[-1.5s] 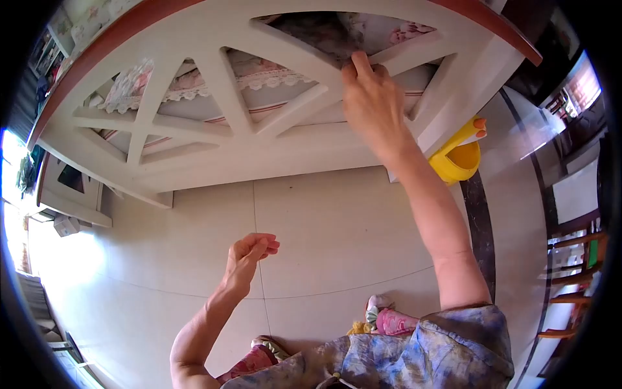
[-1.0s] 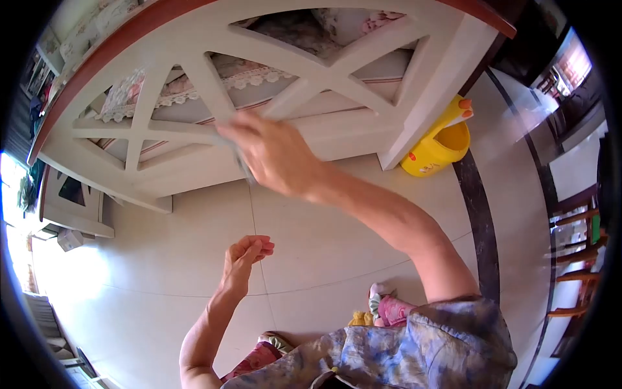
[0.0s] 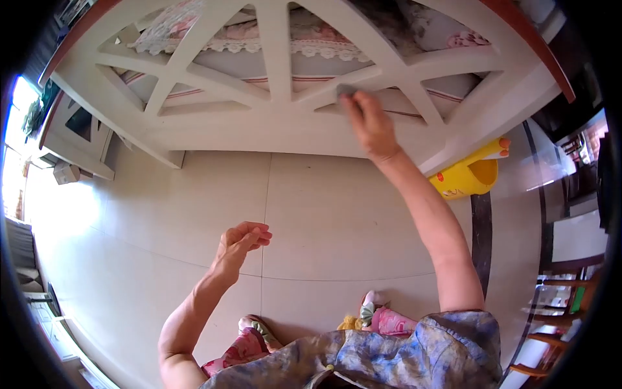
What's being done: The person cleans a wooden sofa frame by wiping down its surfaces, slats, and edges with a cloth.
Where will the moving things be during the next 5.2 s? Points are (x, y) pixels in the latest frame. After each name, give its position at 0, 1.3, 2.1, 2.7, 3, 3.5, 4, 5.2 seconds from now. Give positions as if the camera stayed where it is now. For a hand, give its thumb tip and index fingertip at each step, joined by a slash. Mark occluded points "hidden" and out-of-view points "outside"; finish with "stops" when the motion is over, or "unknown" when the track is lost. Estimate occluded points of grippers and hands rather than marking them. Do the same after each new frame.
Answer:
gray cleaning cloth: (346, 91) (315, 105) (346, 168) (459, 101) (446, 139) (440, 135) (453, 125) (419, 113)
left hand: (260, 228)/(267, 230) (241, 253)/(249, 253) (253, 263)/(260, 263) (280, 258)/(286, 259) (276, 261)/(281, 262) (279, 261)/(285, 262) (278, 264)/(283, 266) (278, 269)/(284, 269)
right hand: (353, 112)/(346, 99) (326, 116)/(322, 102) (345, 157)/(338, 142) (461, 119)/(460, 107) (450, 130)/(450, 118) (445, 125)/(444, 111) (455, 130)/(455, 114) (433, 97)/(435, 87)

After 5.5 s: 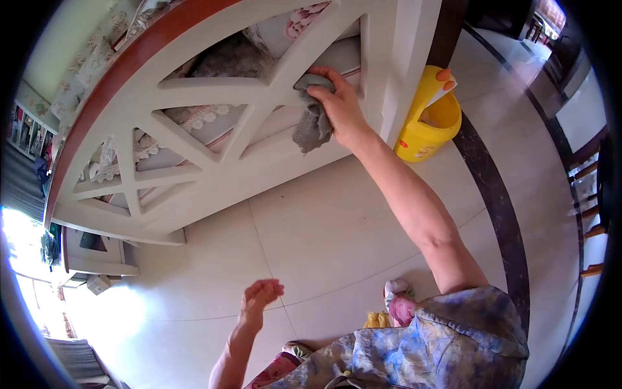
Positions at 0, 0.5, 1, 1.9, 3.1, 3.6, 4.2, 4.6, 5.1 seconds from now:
gray cleaning cloth: (312, 115) (337, 153) (335, 160) (351, 94) (367, 56) (379, 54) (394, 52) (389, 44) (401, 111)
left hand: (269, 284)/(276, 281) (321, 162)/(317, 158) (301, 145)/(308, 142) (293, 238)/(287, 230) (319, 273)/(317, 267) (315, 280)/(315, 275) (317, 286)/(317, 282) (313, 295)/(313, 290) (318, 297)/(317, 292)
right hand: (314, 86)/(310, 73) (339, 115)/(318, 110) (350, 138)/(349, 146) (354, 110)/(356, 94) (369, 83)/(359, 72) (363, 107)/(364, 102) (402, 75)/(394, 57) (411, 66)/(397, 45) (405, 113)/(399, 100)

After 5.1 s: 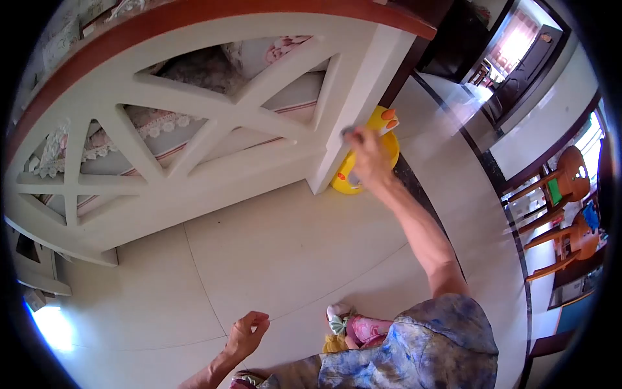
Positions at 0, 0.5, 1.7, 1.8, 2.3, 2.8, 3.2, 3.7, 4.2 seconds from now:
gray cleaning cloth: (350, 144) (360, 114) (242, 92) (256, 80) (226, 91) (226, 64) (72, 106) (61, 117) (37, 135)
left hand: (267, 322)/(265, 318) (273, 323)/(270, 318) (250, 329)/(250, 324) (249, 330)/(250, 326) (256, 329)/(256, 324) (245, 329)/(245, 323) (215, 326)/(217, 319) (196, 336)/(200, 329) (181, 332)/(188, 324)
right hand: (353, 146)/(349, 134) (363, 126)/(350, 109) (259, 66)/(265, 57) (276, 46)/(274, 50) (236, 52)/(235, 55) (241, 24)/(253, 6) (73, 116)/(64, 99) (74, 129)/(59, 123) (46, 138)/(33, 130)

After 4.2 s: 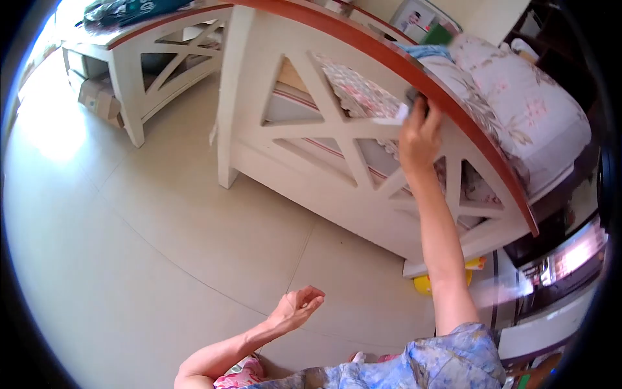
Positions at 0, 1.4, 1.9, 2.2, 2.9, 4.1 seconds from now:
gray cleaning cloth: (412, 99) (229, 31) (229, 79) (226, 111) (226, 100) (230, 91)
left hand: (321, 297)/(319, 295) (278, 284)/(282, 286) (259, 283)/(265, 286) (255, 280)/(261, 281) (259, 285)/(265, 287) (268, 290)/(274, 292)
right hand: (415, 113)/(419, 95) (225, 46)/(230, 33) (234, 98)/(233, 87) (224, 122)/(225, 115) (233, 103)/(227, 96) (228, 95)/(240, 89)

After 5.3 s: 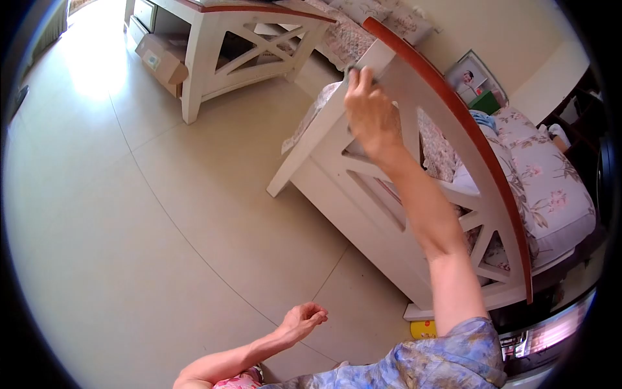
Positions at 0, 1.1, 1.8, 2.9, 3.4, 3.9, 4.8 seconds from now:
gray cleaning cloth: (351, 74) (428, 79) (389, 82) (324, 199) (318, 196) (322, 195) (312, 188)
left hand: (325, 312)/(324, 314) (328, 317)/(329, 318) (319, 313)/(318, 315) (310, 318)/(308, 320) stops
right hand: (359, 87)/(363, 79) (433, 99)/(435, 86) (393, 100)/(395, 94) (318, 183)/(323, 168) (309, 175)/(313, 157) (313, 176)/(314, 155) (309, 169)/(314, 159)

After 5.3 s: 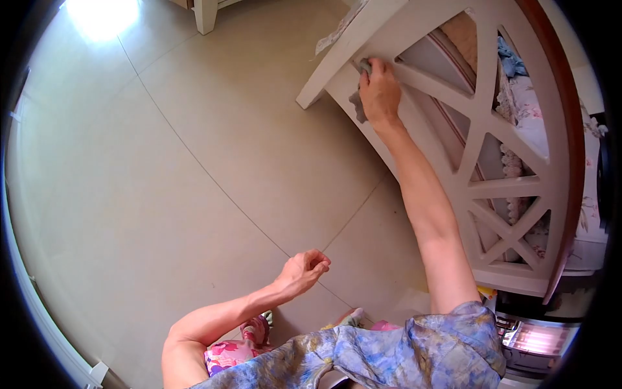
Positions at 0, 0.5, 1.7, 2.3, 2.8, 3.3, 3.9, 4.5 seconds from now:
gray cleaning cloth: (360, 93) (366, 71) (421, 169) (420, 112) (449, 163) (422, 229) (392, 237) (456, 188)
left hand: (325, 263)/(324, 263) (329, 263)/(326, 264) (330, 275)/(328, 276) (335, 276)/(332, 276) (341, 281)/(338, 281) (360, 251)/(355, 250) (378, 222)/(370, 220) (333, 222)/(327, 220)
right hand: (361, 73)/(368, 64) (366, 85)/(367, 76) (425, 165)/(426, 156) (415, 126)/(420, 119) (441, 175)/(445, 170) (432, 212)/(420, 209) (400, 232)/(388, 230) (454, 174)/(463, 177)

